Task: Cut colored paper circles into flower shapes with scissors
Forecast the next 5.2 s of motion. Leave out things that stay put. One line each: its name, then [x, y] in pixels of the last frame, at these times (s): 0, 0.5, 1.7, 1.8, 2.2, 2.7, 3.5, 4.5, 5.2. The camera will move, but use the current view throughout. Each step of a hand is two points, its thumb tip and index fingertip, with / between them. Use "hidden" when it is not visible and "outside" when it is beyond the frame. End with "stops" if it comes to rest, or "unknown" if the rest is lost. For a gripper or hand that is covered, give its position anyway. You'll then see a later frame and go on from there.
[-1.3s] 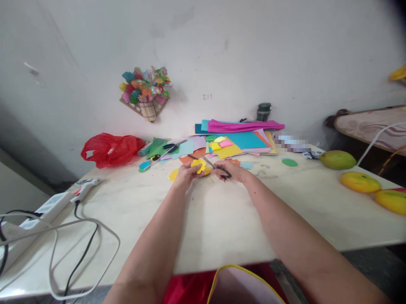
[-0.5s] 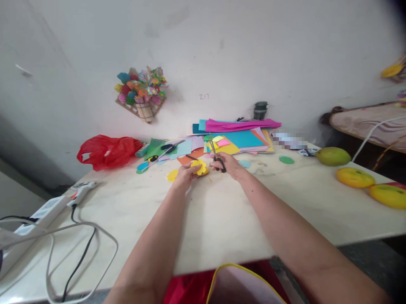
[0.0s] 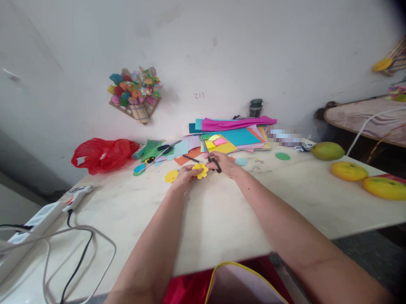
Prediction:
left hand: [203, 170]/[202, 169] [203, 170]/[201, 169] [203, 170]/[201, 170] [203, 170]/[201, 170] [203, 170]/[201, 170] [203, 170]/[200, 170] [202, 169]/[200, 168] [198, 163]/[195, 163] [199, 165]/[196, 165]

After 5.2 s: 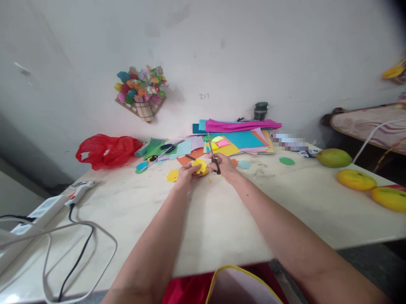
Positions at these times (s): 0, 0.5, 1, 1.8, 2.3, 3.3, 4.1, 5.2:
yellow paper flower: [200, 166] [193, 161] [191, 162] [192, 164] stops
black-handled scissors: [213, 160] [210, 165] [208, 169] stops
left hand: [202, 165]/[199, 166] [196, 161]/[194, 162] [194, 162]/[192, 162] [194, 163]/[191, 163] stops
right hand: [208, 165]/[210, 158] [203, 169]/[207, 168] [203, 175]/[208, 175] stops

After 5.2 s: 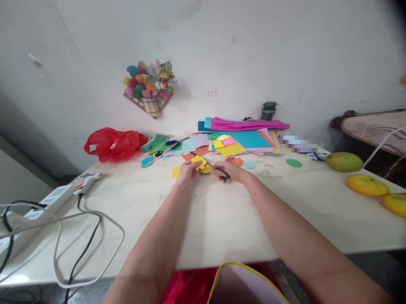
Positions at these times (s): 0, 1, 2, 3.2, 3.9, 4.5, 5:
yellow paper flower: [199, 162] [198, 162] [208, 168] [201, 162] stops
black-handled scissors: [215, 168] [215, 167] [218, 159] [216, 163] stops
left hand: [202, 162]/[199, 160] [201, 161]/[199, 159] [210, 167]/[206, 167] [204, 160]/[203, 160] stops
right hand: [209, 174]/[215, 174] [210, 173]/[215, 173] [214, 165]/[214, 158] [212, 168]/[218, 172] stops

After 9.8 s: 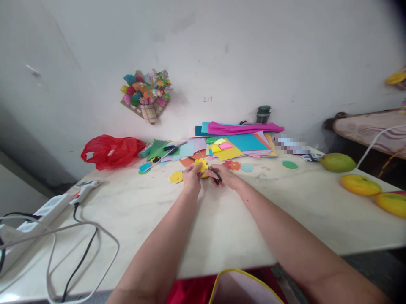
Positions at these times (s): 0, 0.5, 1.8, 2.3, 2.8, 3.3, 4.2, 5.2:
black-handled scissors: [211, 170] [211, 169] [211, 169] [211, 169] [215, 162] [216, 162] [211, 169] [210, 170]
right hand: [204, 174]/[209, 175] [204, 174]/[209, 176] [204, 174]/[209, 175] [204, 174]/[210, 175] [207, 169]/[211, 163] [211, 169]/[212, 161] [205, 173]/[208, 175] [203, 175]/[209, 176]

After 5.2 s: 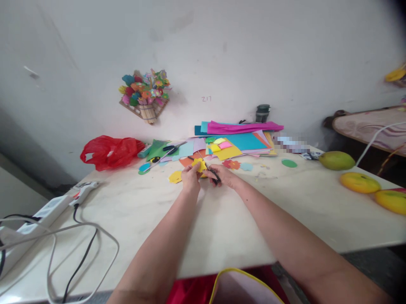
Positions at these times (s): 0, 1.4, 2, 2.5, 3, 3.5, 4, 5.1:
black-handled scissors: [209, 170] [209, 170] [209, 170] [212, 164] [216, 160] [217, 161] [213, 164] [213, 168]
left hand: [201, 162]/[197, 166] [198, 162]/[196, 165] [196, 163]/[193, 165] [198, 162]/[194, 166] [207, 166]/[206, 165] [198, 161]/[197, 161] [197, 161]/[196, 162] [199, 164]/[199, 164]
right hand: [203, 174]/[208, 176] [202, 175]/[208, 176] [203, 178]/[209, 177] [204, 172]/[209, 167] [211, 166]/[212, 159] [210, 166]/[212, 162] [206, 169]/[209, 167] [207, 173]/[212, 176]

